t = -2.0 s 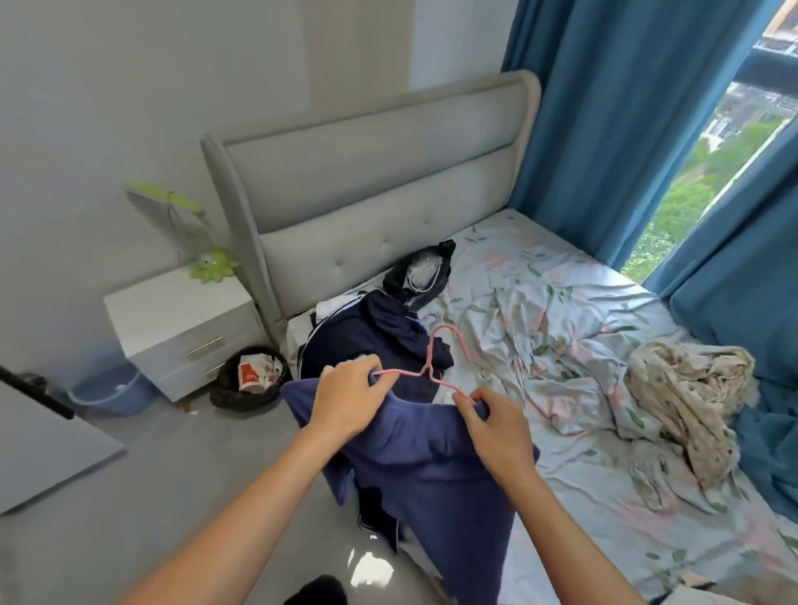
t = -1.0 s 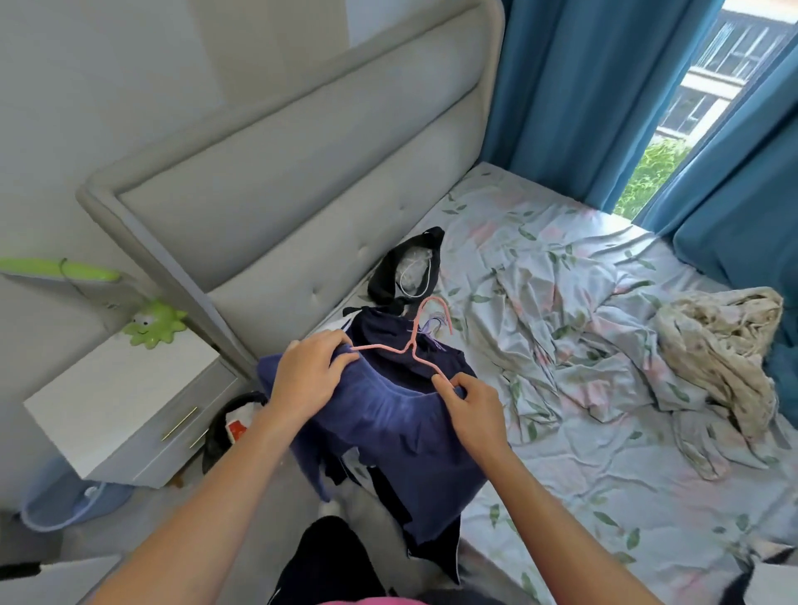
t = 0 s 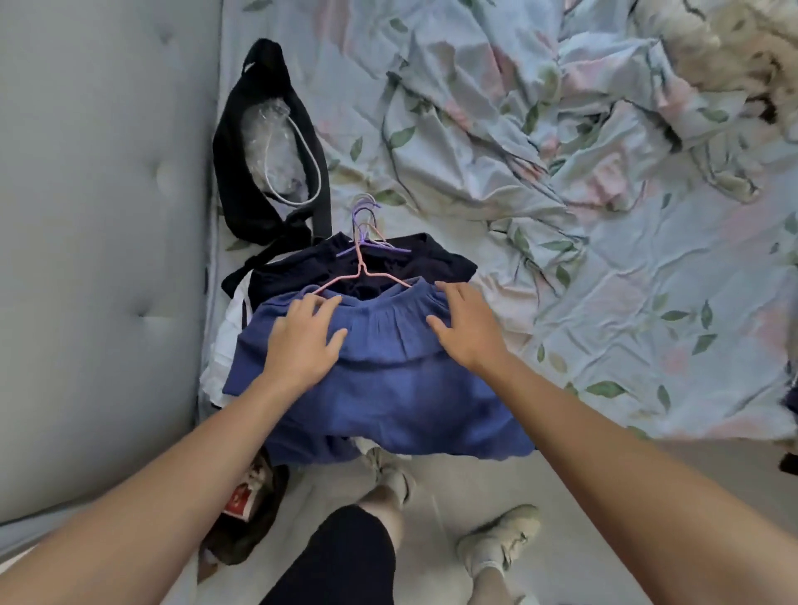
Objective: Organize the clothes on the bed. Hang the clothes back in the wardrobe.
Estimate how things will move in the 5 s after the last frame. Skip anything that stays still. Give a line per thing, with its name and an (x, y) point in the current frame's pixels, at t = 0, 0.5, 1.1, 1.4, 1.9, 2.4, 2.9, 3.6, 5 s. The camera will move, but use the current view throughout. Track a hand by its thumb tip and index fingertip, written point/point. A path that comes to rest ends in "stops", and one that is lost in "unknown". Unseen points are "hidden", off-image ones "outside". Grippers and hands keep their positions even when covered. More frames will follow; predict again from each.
blue garment on pink hanger: (380, 380) (365, 336) stops
left hand: (342, 330)/(333, 299) (617, 390)/(594, 322) outside outside outside outside outside outside unknown
right hand: (432, 320)/(440, 290) (690, 415)/(705, 372) outside outside outside outside outside outside unknown

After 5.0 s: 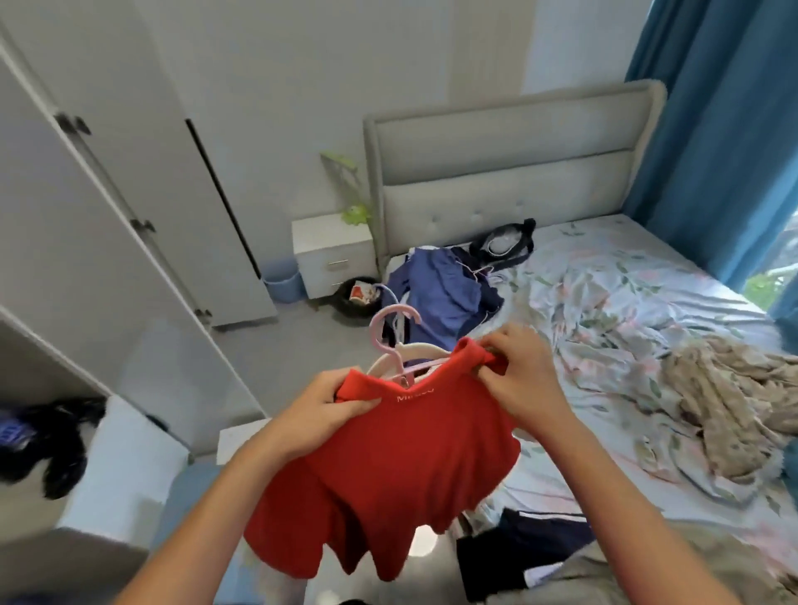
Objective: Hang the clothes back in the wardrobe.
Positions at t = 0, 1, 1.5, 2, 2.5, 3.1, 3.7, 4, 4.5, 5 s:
red polo shirt on pink hanger: (393, 462) (273, 328) (268, 276) (244, 224) (223, 203) (191, 191) (142, 198) (128, 203) (88, 209) (92, 219)
white T-shirt on white hanger: (411, 357) (300, 280) (265, 241) (252, 210) (200, 215) (180, 234) (126, 257) (117, 261) (111, 267) (111, 270)
left hand: (379, 402)/(370, 403) (270, 287)/(262, 296) (258, 250)/(248, 249) (245, 206)/(235, 207) (198, 179)/(204, 186) (142, 191)/(149, 200) (91, 210)/(97, 214) (81, 214)/(86, 221) (66, 216)/(70, 226) (65, 220)/(69, 228)
right hand: (481, 370)/(472, 359) (274, 283)/(280, 272) (252, 226)/(256, 215) (233, 189)/(237, 191) (202, 169)/(208, 170) (150, 169)/(154, 177) (104, 175)/(108, 181) (84, 180)/(90, 181) (37, 177)/(37, 180) (30, 187)/(25, 188)

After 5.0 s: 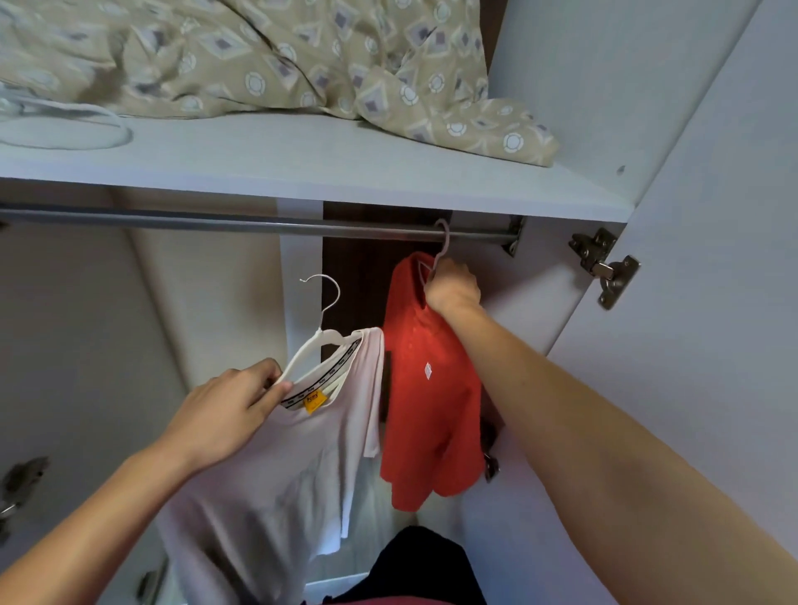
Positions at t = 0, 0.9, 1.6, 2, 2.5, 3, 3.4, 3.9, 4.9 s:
red polo shirt on pink hanger: (430, 380) (422, 363) (420, 339) stops
white T-shirt on white hanger: (281, 474) (255, 474) (203, 505) (222, 513) (317, 517) (321, 486) (332, 480) (362, 492) (416, 409)
left hand: (289, 378)/(270, 394) (277, 366)/(261, 383) (205, 375)/(186, 390) (239, 356)/(228, 369) (310, 325)/(317, 310) (355, 274)/(355, 275) (368, 259)/(365, 272) (405, 282)/(398, 267) (344, 349)/(341, 328)
right hand: (436, 277)/(440, 272) (428, 302)/(450, 282) (318, 377)/(328, 388) (336, 399)/(364, 420) (362, 387)/(396, 418) (376, 377)/(401, 408) (380, 371)/(401, 400) (403, 374)/(426, 404) (439, 315)/(445, 330)

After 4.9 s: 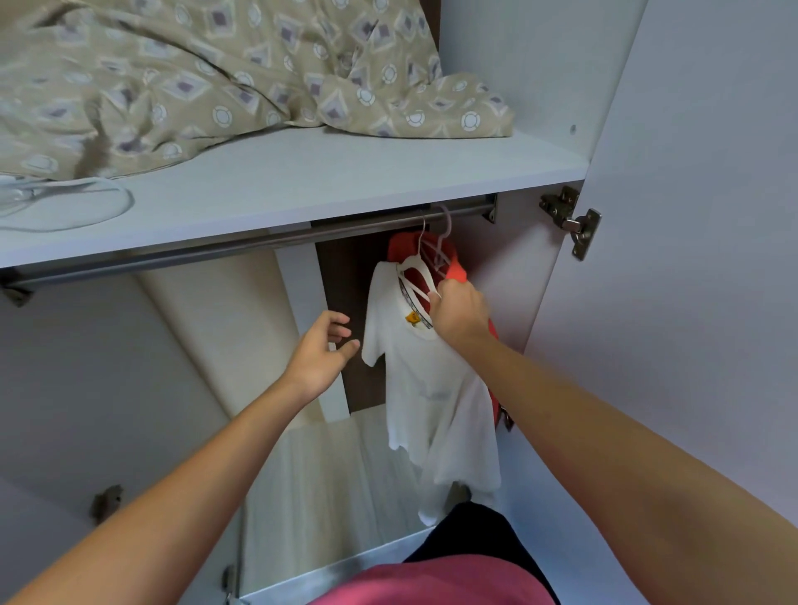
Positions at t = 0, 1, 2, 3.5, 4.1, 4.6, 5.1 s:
white T-shirt on white hanger: (430, 380) (400, 335) hidden hidden hidden hidden hidden
left hand: (355, 341)/(349, 323) (169, 503)/(142, 467) unknown
right hand: (435, 292)/(443, 305) (284, 429)/(286, 396) unknown

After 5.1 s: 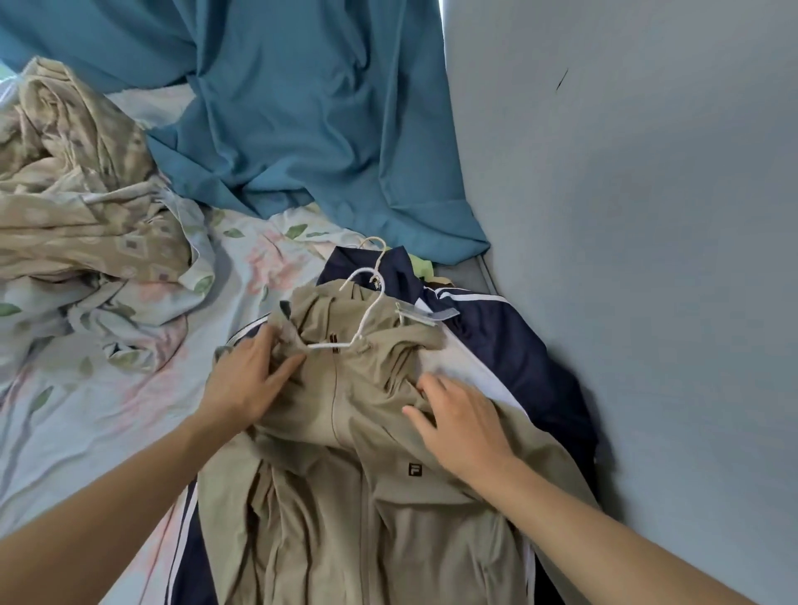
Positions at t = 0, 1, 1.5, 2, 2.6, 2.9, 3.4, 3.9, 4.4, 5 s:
khaki zip jacket on white hanger: (368, 480) (381, 446) (380, 453) (364, 467) outside hidden hidden hidden hidden hidden
navy and white jacket on peach hanger: (499, 355) (499, 355) (334, 281) (294, 288) hidden hidden hidden hidden hidden hidden
left hand: (301, 354)/(277, 348) (299, 318)/(284, 333) (294, 329)/(275, 346) (253, 346)/(256, 356) unknown
right hand: (406, 406)/(424, 400) (427, 316)/(451, 325) (426, 326)/(460, 323) (427, 334)/(454, 344) outside unknown

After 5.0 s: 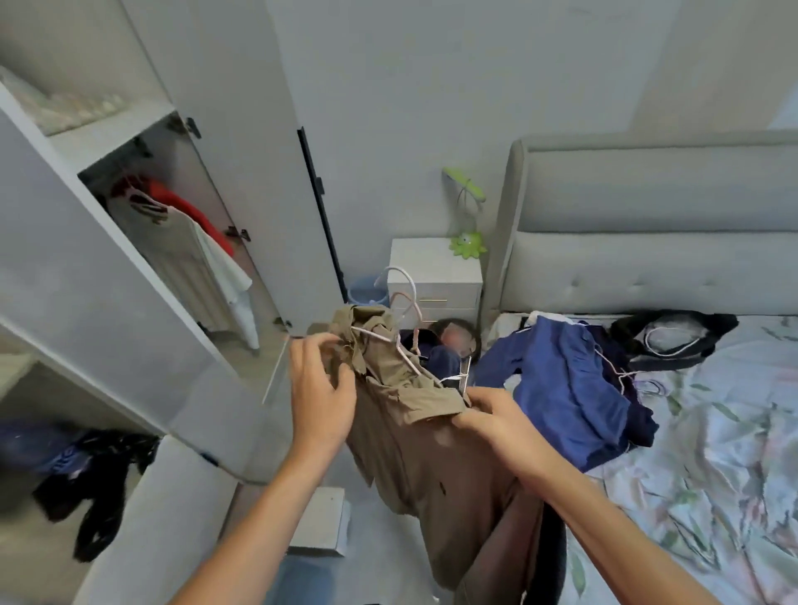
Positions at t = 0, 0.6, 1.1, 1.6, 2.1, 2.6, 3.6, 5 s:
khaki zip jacket on white hanger: (430, 462) (352, 324) (308, 282) (289, 242) (250, 247) (217, 260) (187, 259) (189, 258)
navy and white jacket on peach hanger: (446, 368) (373, 292) (329, 257) (311, 209) (265, 198) (230, 208) (205, 213) (205, 220)
left hand: (344, 367)/(345, 343) (345, 273)/(337, 278) (287, 237)/(283, 238) (247, 211)/(252, 221) (193, 224)/(203, 235) (173, 237)/(181, 241) (119, 227)/(124, 225) (148, 241)/(118, 226)
right hand: (450, 419)/(471, 425) (359, 268)/(362, 292) (312, 236)/(320, 247) (292, 205)/(301, 213) (249, 200)/(259, 199) (212, 209)/(225, 210) (163, 206)/(178, 205) (168, 213)/(159, 209)

